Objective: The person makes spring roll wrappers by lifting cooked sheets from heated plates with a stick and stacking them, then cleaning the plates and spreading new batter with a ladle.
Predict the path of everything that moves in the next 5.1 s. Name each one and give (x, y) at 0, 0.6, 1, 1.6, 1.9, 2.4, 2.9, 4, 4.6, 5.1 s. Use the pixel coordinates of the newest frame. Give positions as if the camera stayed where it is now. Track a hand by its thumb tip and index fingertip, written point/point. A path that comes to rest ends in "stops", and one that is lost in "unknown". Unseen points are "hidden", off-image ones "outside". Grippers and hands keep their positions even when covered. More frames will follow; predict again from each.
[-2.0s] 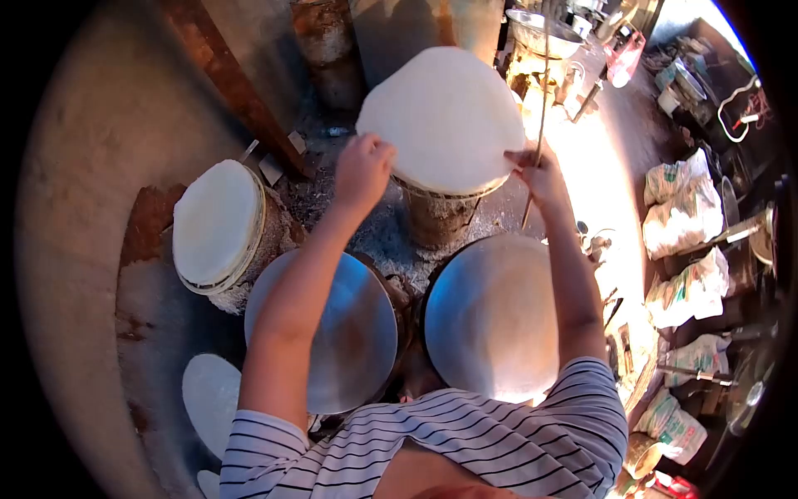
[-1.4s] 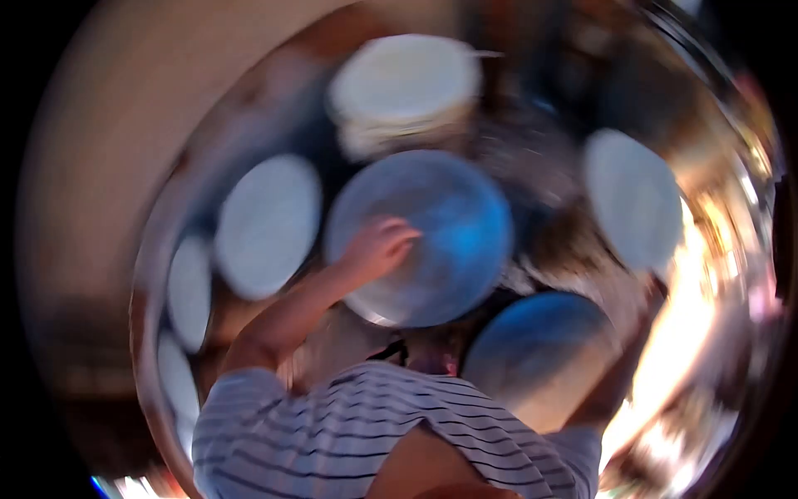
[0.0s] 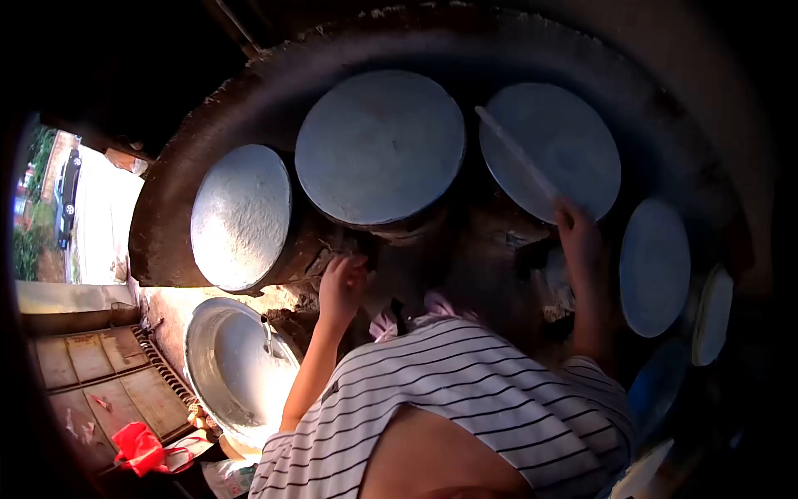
long wooden stick: (524, 162) (495, 233) (452, 245) (533, 167) (503, 96) (450, 67) (675, 262) (723, 367) (695, 292) (367, 244)
round spring roll wrapper: (380, 147) (380, 144) (377, 140) (381, 104) (389, 47) (389, 179) (559, 273) (718, 321) stops
left hand: (362, 273)/(363, 261) (363, 227)/(367, 207) (377, 211)/(378, 198) (332, 101)/(327, 98) (334, 39)/(335, 32) (373, 210)/(368, 185) (525, 176)/(527, 169) (714, 290)/(721, 288) (585, 319)/(584, 302) (315, 334)/(307, 322)
right hand: (561, 213)/(566, 199) (538, 289)/(543, 270) (512, 305)/(515, 287) (537, 240)/(537, 230) (478, 125)/(470, 131) (458, 154)/(470, 126) (636, 351)/(656, 320) (705, 366)/(710, 358) (674, 349)/(675, 340) (428, 268)/(423, 254)

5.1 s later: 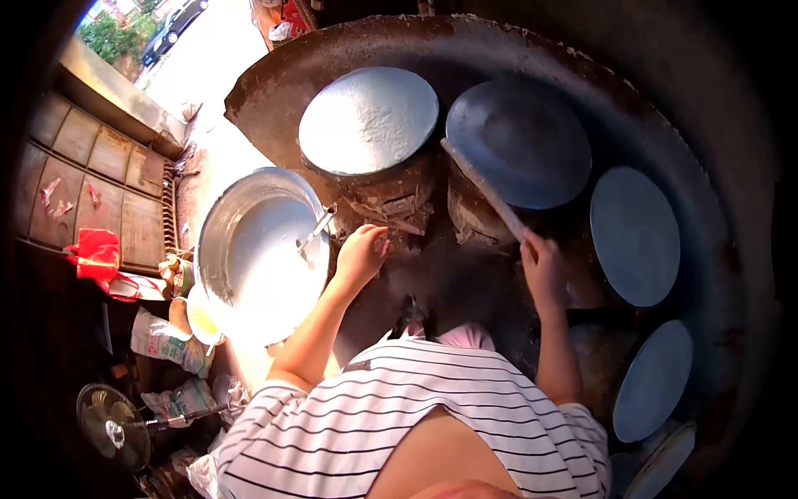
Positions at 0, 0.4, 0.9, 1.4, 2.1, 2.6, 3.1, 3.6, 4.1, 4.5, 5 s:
long wooden stick: (491, 197) (476, 120) (414, 63) (334, 45) (510, 71) (643, 462) hidden outside outside outside outside
round spring roll wrapper: (368, 121) (368, 121) (367, 116) (362, 106) (375, 100) (565, 438) hidden (661, 470) stops
left hand: (385, 243)/(386, 229) (353, 199)/(349, 190) (357, 164)/(355, 157) (303, 106)/(296, 98) (278, 79)/(282, 70) (621, 366)/(621, 360) unknown
right hand: (525, 246)/(528, 233) (513, 144)/(512, 134) (426, 75)/(435, 70) (398, 56)/(406, 54) (475, 119)/(483, 122) (555, 487)/(554, 495) unknown

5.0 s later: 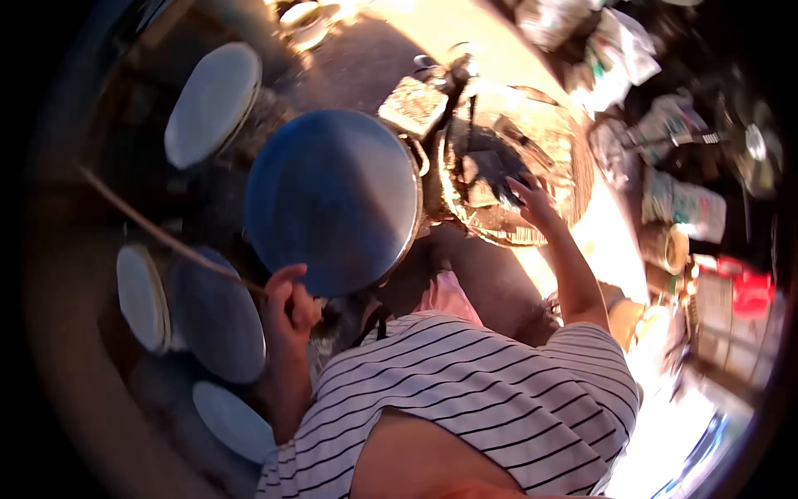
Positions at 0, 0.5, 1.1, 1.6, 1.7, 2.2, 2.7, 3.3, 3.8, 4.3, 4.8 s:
long wooden stick: (175, 245) (142, 324) (220, 483) (199, 453) (198, 447) (177, 404) (227, 498) outside outside outside outside
steel wool scrubber: (507, 185) (360, 170) (321, 306) (255, 158) (303, 120) (317, 317) (210, 265) (174, 289) (271, 358) outside outside
left hand: (286, 286)/(301, 268) (276, 320)/(283, 303) (275, 439)/(276, 425) (267, 413)/(271, 399) (270, 408)/(276, 395) (262, 373)/(266, 361) (259, 462)/(259, 452) (247, 458)/(245, 450) (309, 498)/(306, 492) outside outside
right hand: (524, 203)/(508, 179) (361, 159)/(349, 152) (327, 313)/(319, 310) (257, 151)/(265, 148) (297, 111)/(303, 105) (327, 302)/(313, 302) (208, 257)/(203, 252) (166, 289)/(165, 287) (272, 353)/(272, 351) outside outside

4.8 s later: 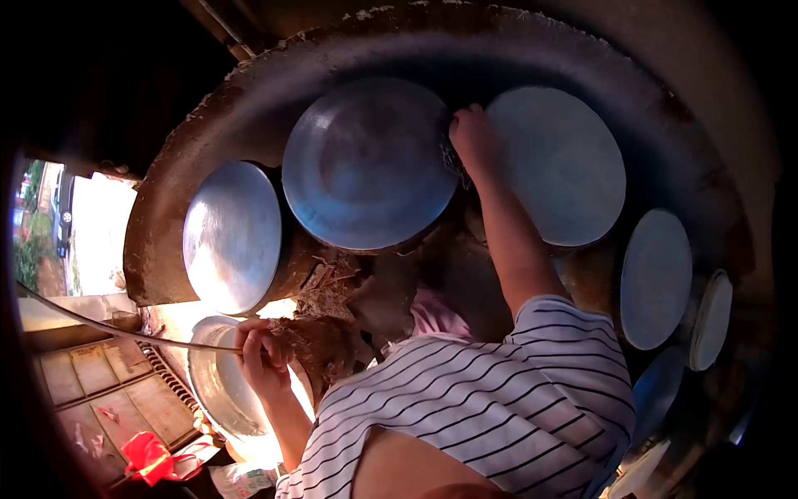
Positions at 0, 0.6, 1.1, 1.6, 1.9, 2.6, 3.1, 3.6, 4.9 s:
long wooden stick: (137, 337) (127, 269) (148, 354) (136, 407) (156, 433) (144, 415) (138, 380) outside (260, 374)
steel wool scrubber: (453, 147) (379, 96) (349, 260) (244, 275) (220, 189) (253, 220) (413, 406) outside hidden
left hand: (251, 332)/(263, 324) (246, 274)/(258, 265) (226, 337)/(232, 325) (193, 388)/(198, 380) (202, 402)/(204, 393) (190, 393)/(193, 385) (228, 419)/(234, 419) outside (271, 331)/(277, 331)
right hand: (458, 125)/(460, 124) (373, 78)/(373, 75) (359, 255)/(351, 253) (248, 268)/(237, 266) (211, 181)/(208, 175) (243, 208)/(237, 204) (419, 398)/(412, 395) outside (307, 390)/(300, 381)

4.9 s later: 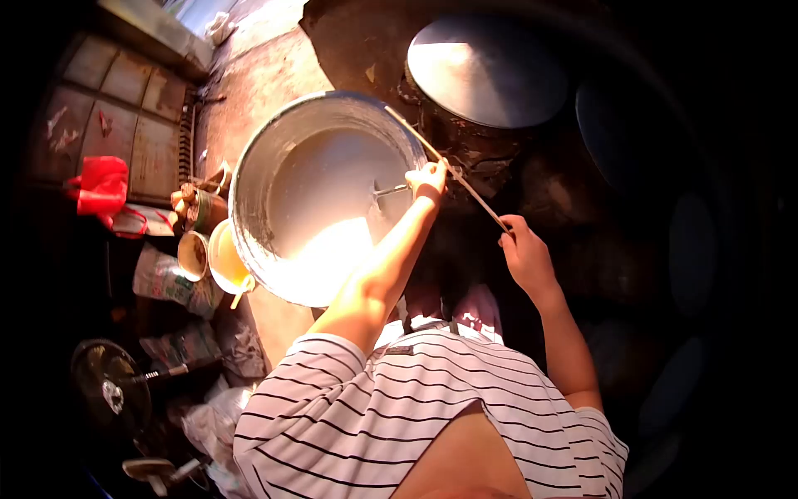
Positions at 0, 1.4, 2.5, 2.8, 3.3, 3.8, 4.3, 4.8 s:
long wooden stick: (458, 177) (385, 170) (421, 173) (611, 122) (664, 230) (676, 177) (670, 186) (663, 145)
metal ladle: (401, 187) (334, 157) (335, 148) (642, 127) (691, 185) (656, 131) (634, 103) (615, 81)
left hand: (445, 161)/(441, 168) (332, 156)/(336, 177) (331, 151)/(316, 175) (631, 114)/(614, 125) (686, 180)/(684, 185) (656, 144)/(657, 128) (625, 111)/(637, 98) (613, 90)/(611, 78)
right hand: (505, 234)/(506, 219) (422, 199)/(407, 197) (453, 213)/(435, 207) (597, 205)/(602, 192) (648, 246)/(653, 243) (659, 207)/(670, 196) (647, 213)/(654, 203) (650, 177)/(656, 166)

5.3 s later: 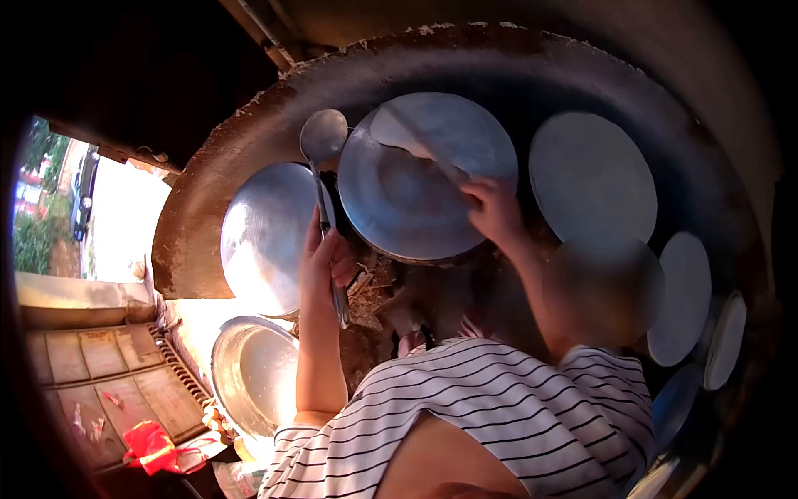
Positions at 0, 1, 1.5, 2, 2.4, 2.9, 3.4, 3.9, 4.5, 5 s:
long wooden stick: (435, 155) (446, 152) (419, 157) (454, 188) (494, 192) (398, 232) (446, 267) (490, 229) (527, 218) (505, 227)
metal ladle: (324, 212) (409, 250) (425, 253) (372, 296) (364, 254) (287, 307) (213, 364) (277, 321) (438, 241) (437, 217)
left hand: (332, 231)/(319, 204) (433, 299)/(409, 268) (440, 306)/(419, 274) (400, 331)/(366, 303) (366, 283)/(380, 315) (298, 347)/(294, 305) (259, 411)/(225, 367) (327, 384)/(284, 329) (446, 283)/(431, 236) (442, 205)/(439, 214)
right hand: (477, 204)/(465, 186) (494, 148)/(482, 142) (469, 149)/(456, 147) (524, 162)/(506, 161) (560, 188)/(545, 182) (440, 286)/(439, 269) (446, 284)/(449, 277) (492, 257)/(491, 245) (526, 260)/(530, 240) (529, 257)/(524, 239)

